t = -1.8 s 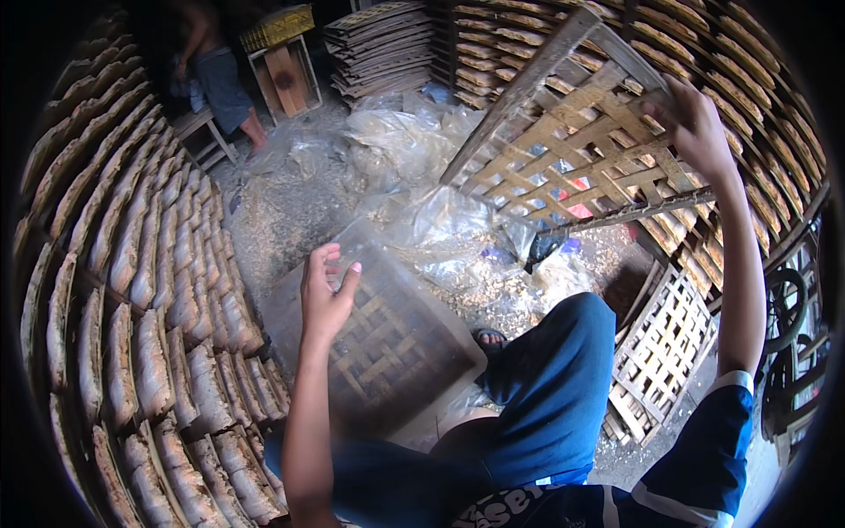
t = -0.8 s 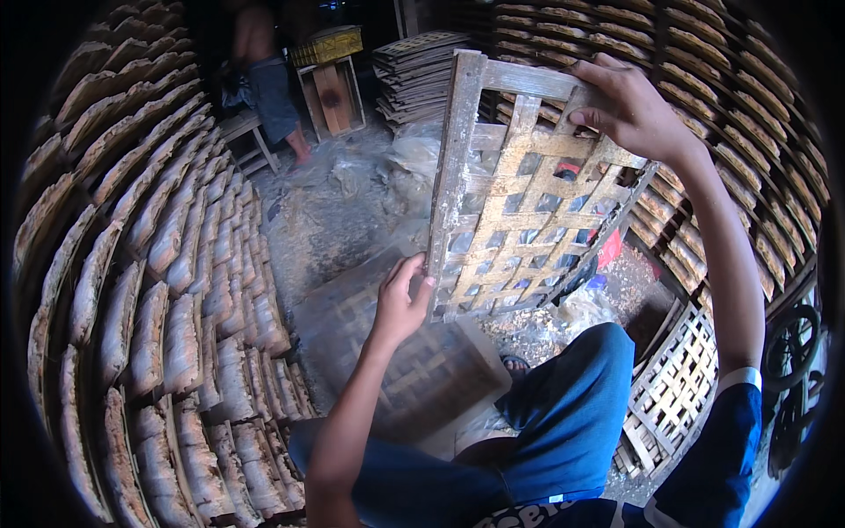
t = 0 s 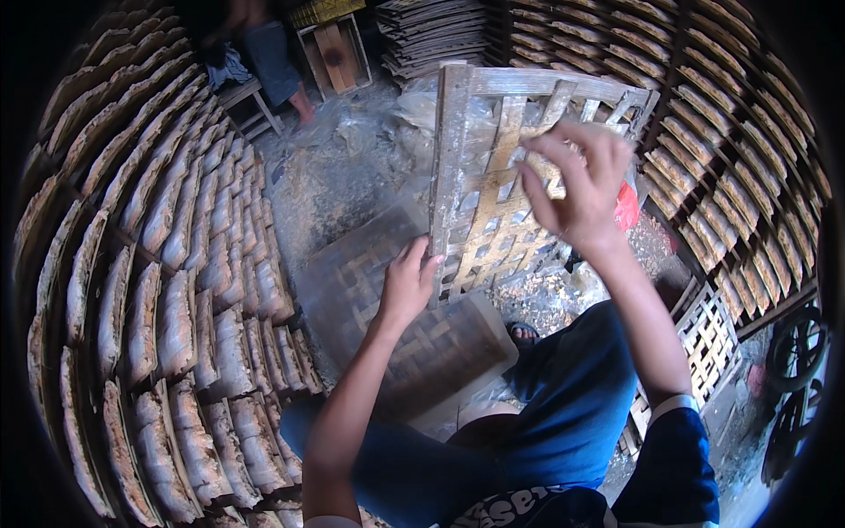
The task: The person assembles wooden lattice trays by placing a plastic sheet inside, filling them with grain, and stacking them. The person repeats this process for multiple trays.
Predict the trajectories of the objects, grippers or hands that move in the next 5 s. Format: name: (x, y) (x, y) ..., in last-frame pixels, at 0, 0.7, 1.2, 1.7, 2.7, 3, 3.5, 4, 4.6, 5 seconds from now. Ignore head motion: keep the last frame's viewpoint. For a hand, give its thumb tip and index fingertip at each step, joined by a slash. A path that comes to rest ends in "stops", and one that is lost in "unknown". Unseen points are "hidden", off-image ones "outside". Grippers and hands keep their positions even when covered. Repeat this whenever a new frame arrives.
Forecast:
woven bamboo lattice tray: (518, 187) (525, 177) (529, 174) (506, 172) (493, 183) (488, 174) (485, 184) (482, 181) (453, 179) (459, 181)
left hand: (437, 256)/(431, 243) (435, 260)/(430, 250) (433, 260)/(428, 250) (431, 258)/(426, 249) (417, 258)/(412, 251) (411, 254)/(407, 247) (413, 257)/(410, 252) (414, 253)/(410, 248) (407, 256)/(403, 251) (408, 261)/(406, 249)
right hand: (523, 158)/(526, 137) (452, 212)/(458, 187) (449, 225)/(452, 213) (448, 225)/(449, 209) (596, 181)/(604, 174) (584, 164)/(579, 169) (571, 181)/(576, 166) (564, 221)/(568, 201) (549, 201)/(555, 176) (551, 194)/(552, 186)

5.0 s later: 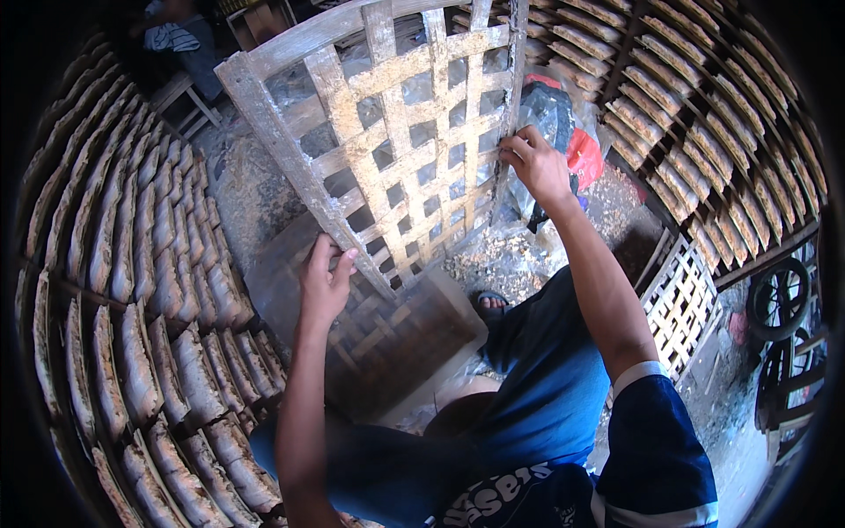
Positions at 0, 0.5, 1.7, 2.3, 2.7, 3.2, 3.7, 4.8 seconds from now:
woven bamboo lattice tray: (396, 152) (399, 154) (408, 146) (418, 144) (417, 144) (408, 143) (379, 143) (379, 144)
right hand: (505, 155)/(506, 146) (571, 146)/(576, 139) (501, 145)/(519, 120) (538, 126)/(546, 102) (530, 121)/(532, 110) (546, 156)/(542, 136) (505, 184)/(498, 158) (491, 180)/(490, 180)

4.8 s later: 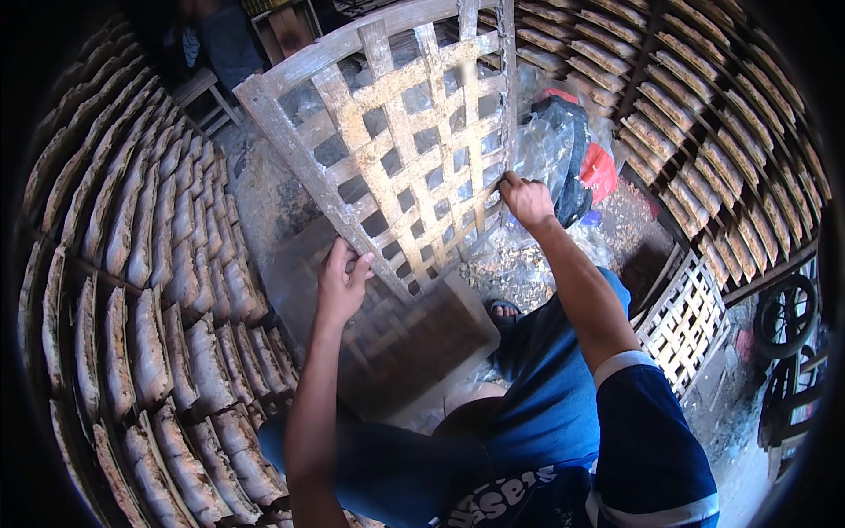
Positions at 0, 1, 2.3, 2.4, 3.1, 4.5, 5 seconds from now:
woven bamboo lattice tray: (403, 152) (417, 151) (430, 148) (430, 148) (433, 154) (468, 162) (420, 145)
left hand: (367, 255)/(363, 238) (370, 248)/(365, 240) (376, 256)/(372, 239) (378, 258)/(374, 242) (373, 250)/(369, 234) (384, 256)/(378, 248) (369, 250)/(365, 236)
right hand: (508, 192)/(508, 192) (507, 195)/(512, 192) (398, 262)/(394, 249) (399, 265)/(395, 254) (564, 146)/(577, 126) (603, 113)/(610, 110) (585, 137)/(598, 131)

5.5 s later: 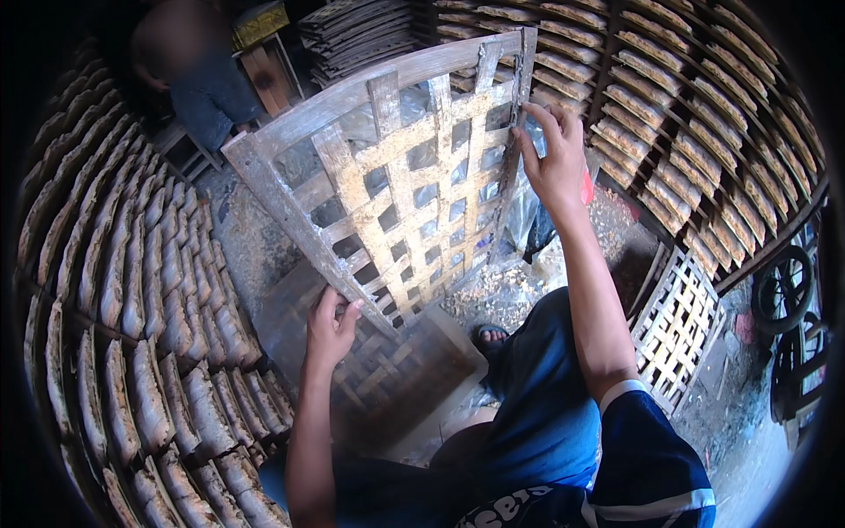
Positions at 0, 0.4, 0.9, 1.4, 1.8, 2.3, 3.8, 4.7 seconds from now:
woven bamboo lattice tray: (400, 191) (410, 191) (396, 190) (388, 188) (313, 199) (225, 316) (285, 255) (302, 235)
left hand: (356, 300)/(351, 291) (359, 306)/(356, 289) (353, 301)/(350, 286) (345, 295)/(339, 272) (266, 281)/(240, 268) (172, 405)/(164, 285) (228, 292)/(265, 243) (275, 306)/(291, 263)
right hand: (520, 131)/(527, 107) (517, 128)/(522, 109) (561, 147)/(565, 141) (500, 190)/(499, 173) (439, 216)/(442, 188) (352, 359)/(332, 345) (346, 375)/(316, 331) (338, 341)/(324, 318)

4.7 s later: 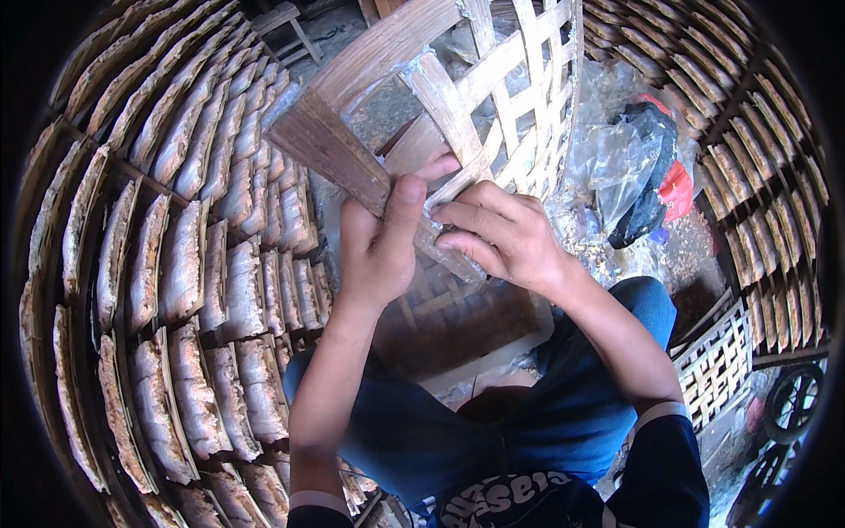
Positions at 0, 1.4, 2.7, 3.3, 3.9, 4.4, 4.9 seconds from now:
left hand: (408, 178)/(428, 142) (387, 165)/(433, 151) (399, 170)/(444, 159) (387, 176)/(436, 162) (402, 161)/(450, 153) (403, 171)/(449, 158) (404, 176)/(446, 158)
right hand: (446, 247)/(443, 216) (445, 244)/(448, 225) (440, 229)/(439, 213) (480, 196)/(479, 196) (651, 160)/(650, 142) (463, 254)/(460, 232) (463, 246)/(459, 233)

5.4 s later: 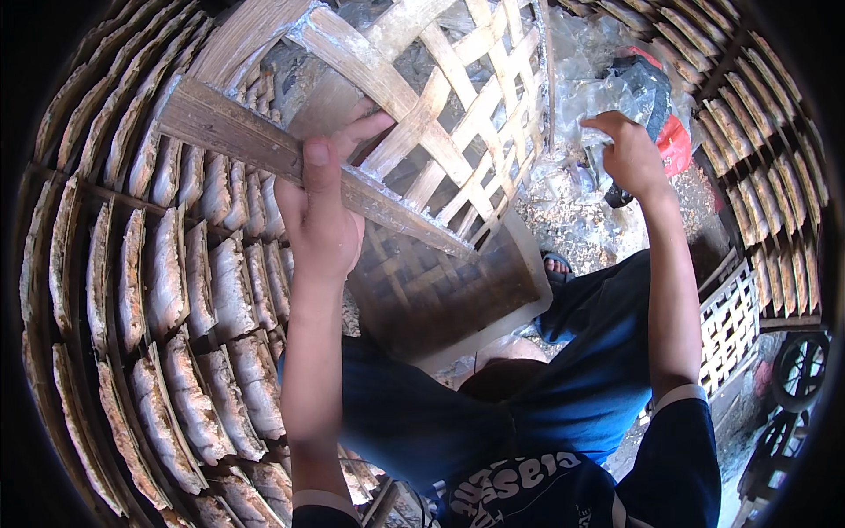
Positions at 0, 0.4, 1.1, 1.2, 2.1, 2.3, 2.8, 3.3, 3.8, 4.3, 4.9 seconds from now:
woven bamboo lattice tray: (416, 99) (424, 97) (405, 92) (404, 94) (404, 104) (411, 100) (414, 98) (414, 101) (412, 101) (413, 93) (428, 81)
left hand: (302, 138)/(379, 121) (322, 143)/(398, 127) (318, 145)/(387, 123) (313, 143)/(386, 123) (281, 139)/(317, 102) (288, 122)/(346, 101) (297, 140)/(315, 105) (297, 138)/(314, 100) (281, 137)/(306, 95) (272, 138)/(298, 97) (280, 156)/(297, 116)
right hand: (600, 141)/(583, 120) (452, 229)/(447, 211) (436, 235)/(434, 219) (438, 234)/(436, 221) (501, 180)/(506, 172) (600, 134)/(603, 125) (436, 230)/(451, 236) (484, 190)/(488, 205) (489, 235)/(471, 223) (454, 247)/(451, 235) (553, 111)/(571, 110)

